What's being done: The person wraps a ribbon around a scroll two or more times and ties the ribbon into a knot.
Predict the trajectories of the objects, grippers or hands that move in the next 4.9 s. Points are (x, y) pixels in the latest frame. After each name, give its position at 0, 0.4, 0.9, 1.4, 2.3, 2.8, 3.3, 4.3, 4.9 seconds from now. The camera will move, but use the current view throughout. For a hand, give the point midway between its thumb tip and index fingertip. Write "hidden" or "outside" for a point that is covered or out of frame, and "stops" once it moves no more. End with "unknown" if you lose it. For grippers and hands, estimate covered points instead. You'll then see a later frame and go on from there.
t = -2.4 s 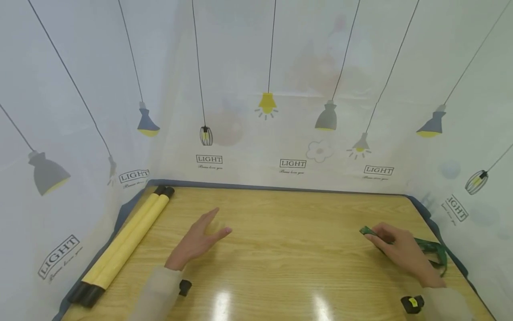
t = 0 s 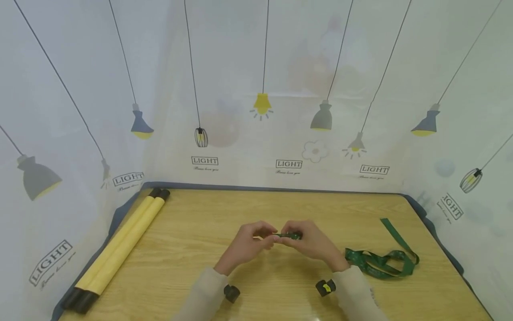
green patterned ribbon: (378, 263) (378, 264) (376, 262) (289, 231) (297, 229) (309, 231) (321, 236) (324, 248) (323, 248)
left hand: (278, 232) (278, 236) (269, 232) (254, 225) (223, 218) (211, 217) (196, 221) (184, 233) (182, 225)
right hand: (278, 236) (279, 238) (288, 236) (303, 231) (330, 230) (345, 231) (357, 235) (355, 244) (354, 244)

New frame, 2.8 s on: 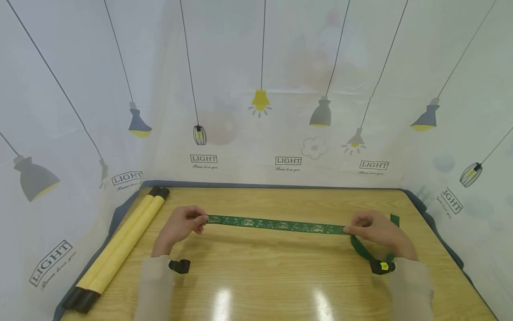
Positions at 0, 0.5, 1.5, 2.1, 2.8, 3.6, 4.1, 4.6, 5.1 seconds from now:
green patterned ribbon: (309, 228) (321, 233) (324, 244) stops
yellow rolled scroll with dark ends: (123, 243) (123, 243) (123, 243) (123, 243) (123, 243) (128, 241) (131, 240) (144, 239) (169, 242)
left hand: (211, 215) (196, 220) (184, 231) (182, 224) (162, 208) (141, 227) (143, 227) (153, 221) (179, 221)
right hand: (345, 228) (357, 231) (355, 240) stops

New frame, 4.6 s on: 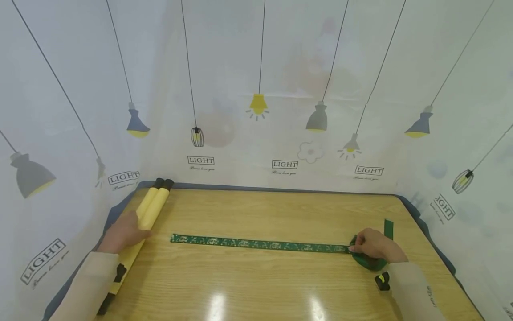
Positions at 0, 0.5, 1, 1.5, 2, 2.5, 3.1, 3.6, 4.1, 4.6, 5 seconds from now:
yellow rolled scroll with dark ends: (138, 239) (163, 242) (192, 243) (224, 245) (253, 248) (269, 250) stops
left hand: (148, 221) (174, 222) (201, 222) (229, 221) (255, 219) (270, 224) (276, 230) (277, 230) (264, 225) (246, 225) (226, 231)

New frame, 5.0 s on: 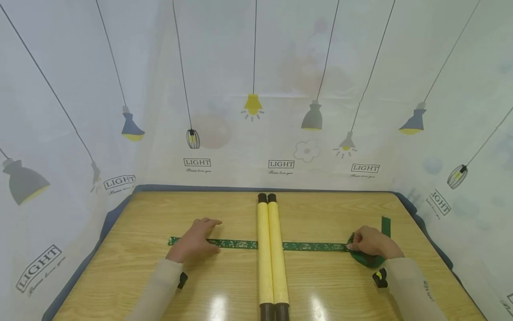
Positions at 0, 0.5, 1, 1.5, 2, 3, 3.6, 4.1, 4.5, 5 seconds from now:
green patterned ribbon: (319, 247) (320, 247) (320, 247) (316, 247) (312, 248) (297, 248) (292, 248) stops
left hand: (224, 232) (206, 236) (206, 241) (198, 233) (188, 231) (152, 231) (122, 231) (120, 241) (130, 229) (168, 229)
right hand: (348, 244) (348, 243) (348, 243) (348, 243) (351, 244) (375, 241) (395, 239) (404, 241) (400, 231) (372, 230)

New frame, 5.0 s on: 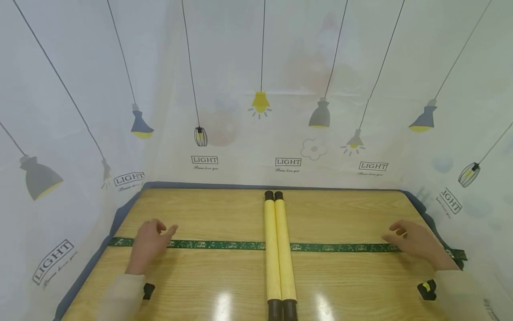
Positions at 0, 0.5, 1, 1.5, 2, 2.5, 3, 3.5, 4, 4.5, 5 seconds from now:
green patterned ribbon: (295, 247) (295, 247) (295, 247) (295, 248) (295, 247) (296, 248) (295, 248) (295, 247) (296, 246) (280, 215) (276, 220)
left hand: (177, 226) (208, 233) (213, 239) (214, 239) (215, 226) (229, 211) (246, 207) (262, 211) (277, 216) (279, 221) (275, 214)
right hand: (380, 229) (355, 237) (354, 246) (353, 245) (347, 230) (335, 214) (319, 208) (301, 204) (285, 205) (278, 215) (282, 220)

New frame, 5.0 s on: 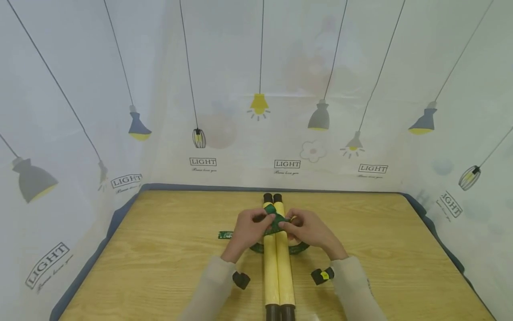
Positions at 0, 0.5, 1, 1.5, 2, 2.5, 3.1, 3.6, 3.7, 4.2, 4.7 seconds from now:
green patterned ribbon: (275, 223) (273, 224) (274, 224) (276, 223) (280, 222) (280, 216) (280, 217) (277, 227) (277, 229) (278, 240) (277, 242)
left hand: (274, 217) (275, 214) (277, 228) (269, 217) (264, 218) (256, 212) (241, 209) (227, 215) (223, 217) (211, 226) (203, 237)
right hand: (281, 223) (280, 222) (284, 221) (288, 219) (293, 217) (301, 216) (312, 212) (328, 217) (331, 219) (340, 226) (341, 232)

